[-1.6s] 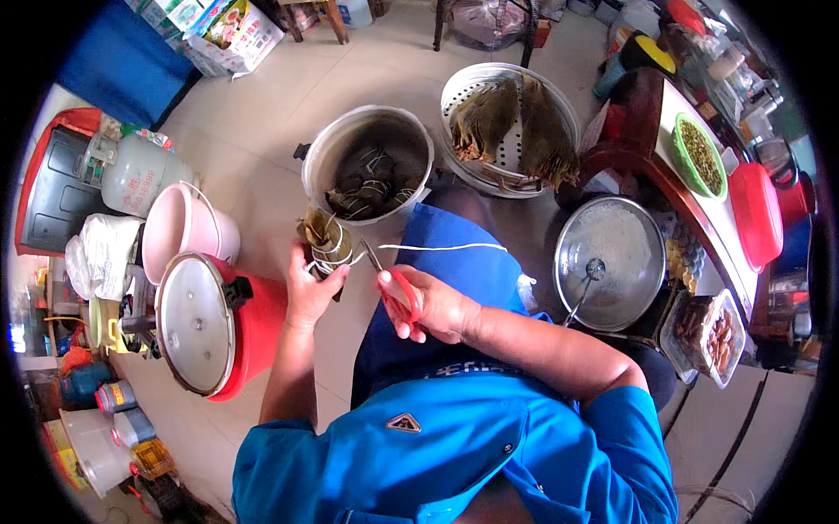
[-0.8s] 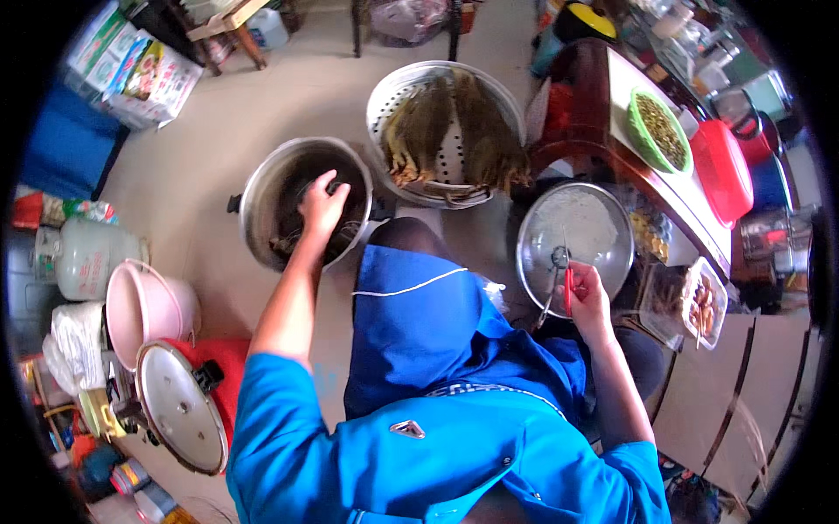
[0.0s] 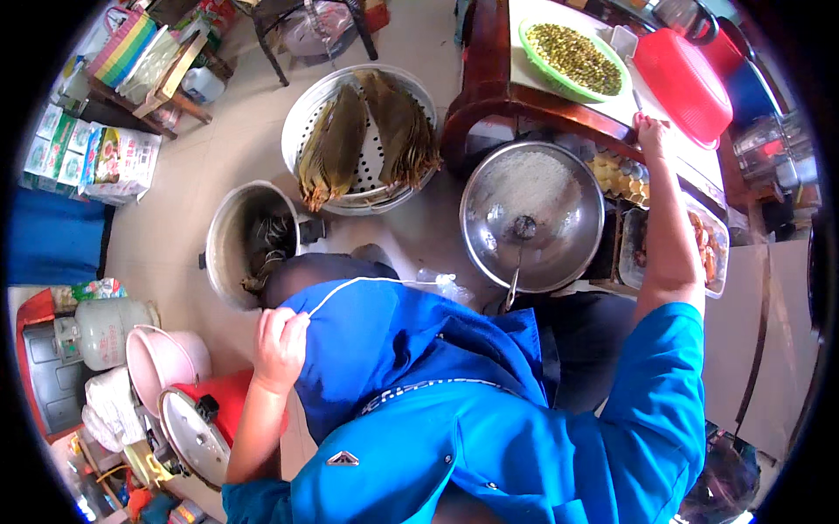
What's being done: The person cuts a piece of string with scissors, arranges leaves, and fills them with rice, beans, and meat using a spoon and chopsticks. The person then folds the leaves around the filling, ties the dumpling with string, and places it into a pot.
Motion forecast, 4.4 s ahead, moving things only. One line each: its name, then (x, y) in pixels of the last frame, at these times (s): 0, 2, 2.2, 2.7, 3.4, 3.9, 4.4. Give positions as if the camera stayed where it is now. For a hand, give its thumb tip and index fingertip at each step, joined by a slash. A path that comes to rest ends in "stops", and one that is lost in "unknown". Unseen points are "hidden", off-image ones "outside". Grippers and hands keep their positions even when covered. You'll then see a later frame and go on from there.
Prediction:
stack of bamboo leaves: (400, 131) (400, 131) (400, 131) (400, 131) (366, 115) (363, 117) (351, 136)
white string: (361, 279) (368, 325) stops
left hand: (304, 324)/(304, 318) (208, 184)/(194, 156) (220, 148)/(229, 136) (239, 161)/(244, 157) (240, 160)/(245, 156) (248, 161)/(254, 158) (285, 157)/(300, 158)
right hand: (637, 118)/(643, 117) (389, 278)/(387, 269) (370, 252)/(367, 236) (370, 182)/(376, 156) (386, 138)/(387, 132) (393, 141)/(394, 135) (343, 180)/(353, 173)

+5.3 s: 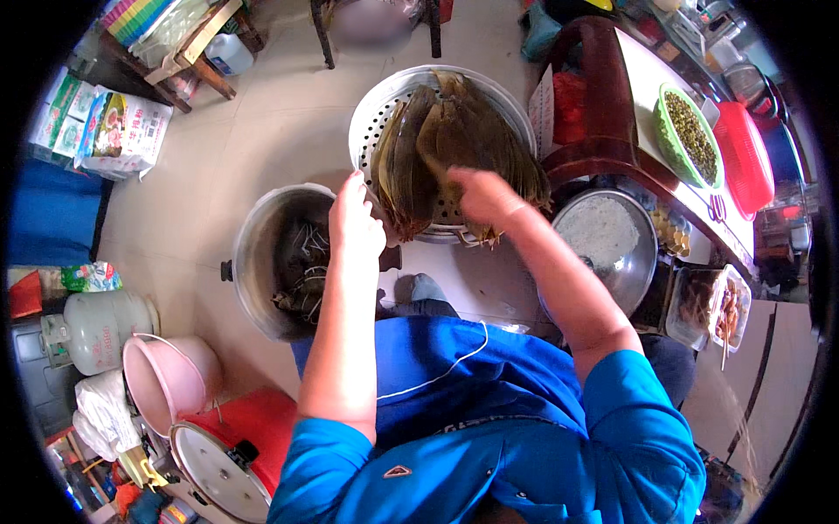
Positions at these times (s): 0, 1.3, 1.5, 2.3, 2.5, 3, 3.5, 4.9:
stack of bamboo leaves: (443, 147) (449, 149) (454, 135) (454, 138) (473, 149) (483, 156) (499, 118) (413, 195)
left hand: (363, 169)/(359, 172) (366, 168)/(368, 169) (374, 167)/(383, 167) (435, 131)/(466, 134) (441, 152)/(454, 163) (355, 164)/(367, 156) (438, 186)/(444, 188) (370, 176)/(426, 167)
right hand: (474, 193)/(458, 170) (493, 165)/(484, 151) (506, 154)/(497, 140) (505, 236)/(496, 205) (510, 231)/(503, 209) (527, 168)/(523, 158) (555, 123)/(550, 109) (491, 247)/(485, 189)

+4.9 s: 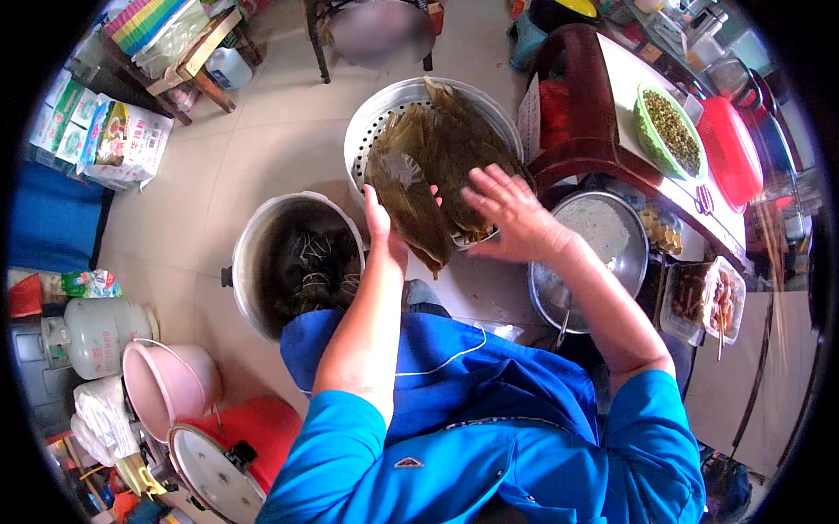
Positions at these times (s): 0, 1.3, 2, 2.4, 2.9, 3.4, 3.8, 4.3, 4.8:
stack of bamboo leaves: (408, 203) (419, 198) (400, 166) (392, 189) (367, 182) (384, 242) (404, 216) (401, 205) (290, 205)
left hand: (366, 183)/(419, 174) (360, 168)/(422, 152) (390, 161)/(440, 137) (377, 162)/(424, 134) (331, 141)/(388, 113) (297, 177)/(375, 139) (310, 171)/(373, 137) (307, 171)/(387, 137) (259, 222)/(290, 177)
right hand: (482, 247)/(474, 191) (523, 242)/(508, 212) (429, 260)/(438, 189) (416, 318)/(427, 209) (485, 277)/(453, 257) (536, 273)/(516, 245) (496, 303)/(478, 280) (441, 251)/(427, 179) (321, 257)/(289, 218)

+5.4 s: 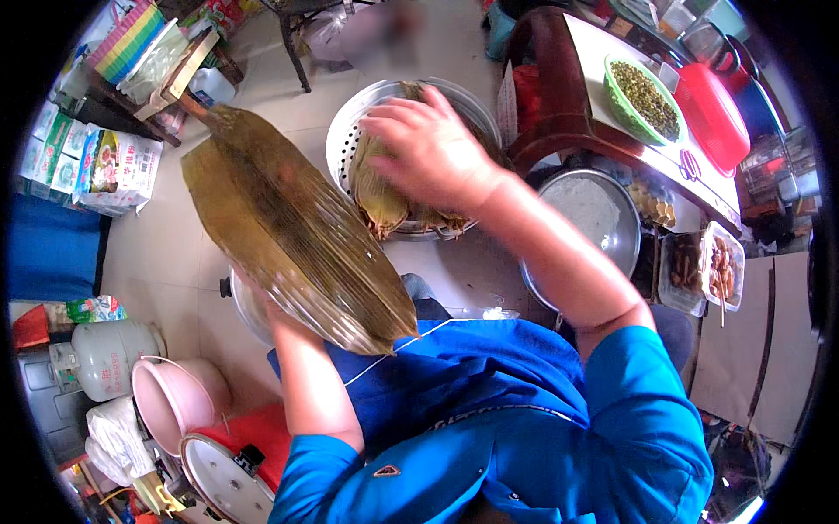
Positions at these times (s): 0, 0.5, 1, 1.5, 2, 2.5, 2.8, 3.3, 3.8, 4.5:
stack of bamboo leaves: (299, 229) (297, 220) (325, 217) (316, 215) (318, 202) hidden hidden hidden (340, 215) (369, 210)
left hand: (217, 240)/(254, 183) (208, 243)/(241, 188) (234, 219)/(277, 164) unknown
right hand: (382, 178)/(368, 131) (484, 180)/(489, 171) (503, 124)/(493, 105) (397, 353)/(364, 290) (296, 285)/(304, 205) (466, 214)/(457, 184) (468, 188)/(478, 184) (446, 204)/(422, 178) (435, 279)/(412, 215) (411, 251)/(386, 200)

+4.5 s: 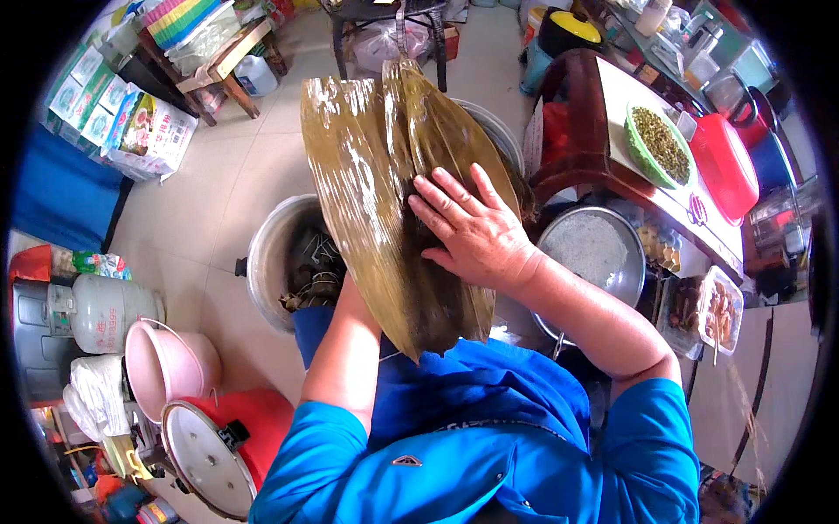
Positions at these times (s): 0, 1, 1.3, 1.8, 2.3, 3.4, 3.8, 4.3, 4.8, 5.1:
stack of bamboo leaves: (400, 210) hidden hidden hidden hidden hidden (563, 265) (591, 250) (593, 230) (577, 223)
long metal spoon: (560, 341) (547, 302) (540, 299) (587, 296) (589, 293) (648, 252) (638, 254) (638, 252) (697, 196) (694, 191)
right hand: (432, 253)/(417, 202) (550, 310)/(548, 305) (536, 301)/(537, 300) (613, 299)/(605, 297) (599, 289)/(592, 286) (677, 256)/(661, 250) (661, 288)/(664, 266) (688, 270)/(666, 261) (726, 215)/(710, 202) (692, 193)/(692, 187)

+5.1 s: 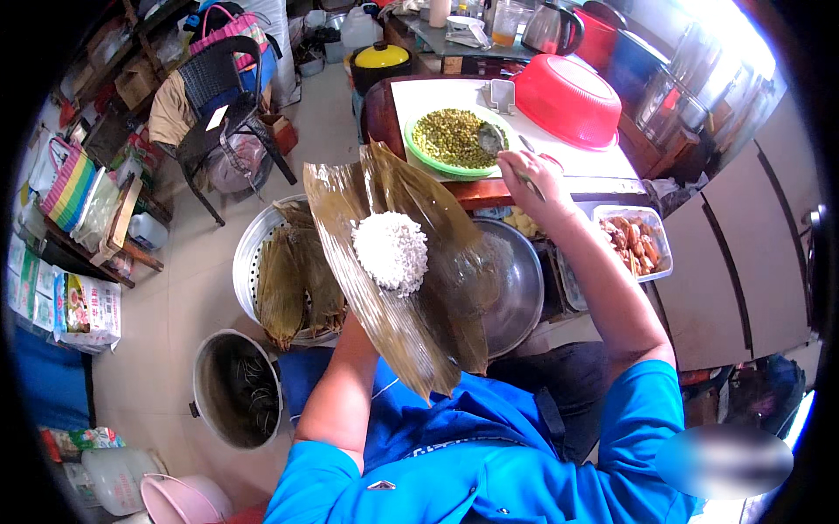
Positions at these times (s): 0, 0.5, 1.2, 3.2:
long metal spoon: (509, 160) (488, 153) (463, 229) (495, 165)
right hand: (504, 164)/(504, 157) (506, 143)/(493, 149) (493, 235)/(484, 221) (543, 162)/(522, 163)

